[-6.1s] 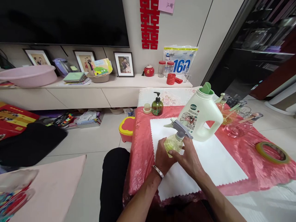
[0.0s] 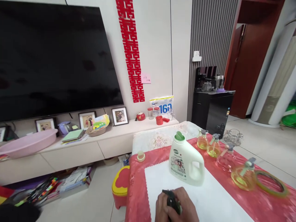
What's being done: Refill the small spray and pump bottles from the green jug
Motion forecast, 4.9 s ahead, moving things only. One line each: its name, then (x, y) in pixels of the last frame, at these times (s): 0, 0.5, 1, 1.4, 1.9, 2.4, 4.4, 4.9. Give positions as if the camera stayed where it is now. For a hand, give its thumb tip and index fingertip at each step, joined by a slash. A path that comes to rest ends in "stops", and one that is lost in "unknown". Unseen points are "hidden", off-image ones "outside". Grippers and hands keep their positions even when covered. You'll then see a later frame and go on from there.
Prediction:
round dark green bottle: hidden hidden (174, 210) (172, 210) (173, 209) (173, 207) (160, 204) (160, 204)
black pump head with tube: hidden hidden (172, 201) (171, 200) (188, 176) (184, 187) (175, 194) (175, 194)

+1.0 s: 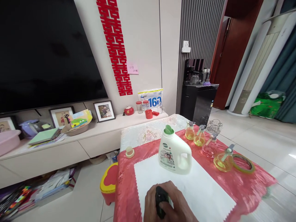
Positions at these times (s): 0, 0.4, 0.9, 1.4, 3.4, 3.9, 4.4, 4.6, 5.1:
round dark green bottle: (162, 205) (161, 205) (162, 203) (161, 203) (147, 205) (147, 205) (147, 205) (147, 205) (143, 212)
black pump head with tube: (160, 195) (160, 195) (176, 171) (173, 178) (164, 187) stops
right hand: (163, 204)/(158, 195) (162, 202)/(159, 182) (177, 178)/(174, 166) (175, 182)/(171, 177) unknown

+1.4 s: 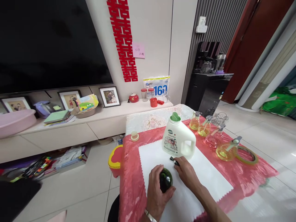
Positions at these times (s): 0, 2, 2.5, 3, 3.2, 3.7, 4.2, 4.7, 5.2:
round dark green bottle: (165, 180) (153, 180) (153, 180) (153, 180) (153, 180) (149, 185) (148, 170) stops
black pump head with tube: (175, 162) (167, 168) stops
pale green detergent jug: (178, 138) (178, 138) (178, 138) (178, 138) (178, 138) (178, 138) (168, 141) (171, 142) (190, 159)

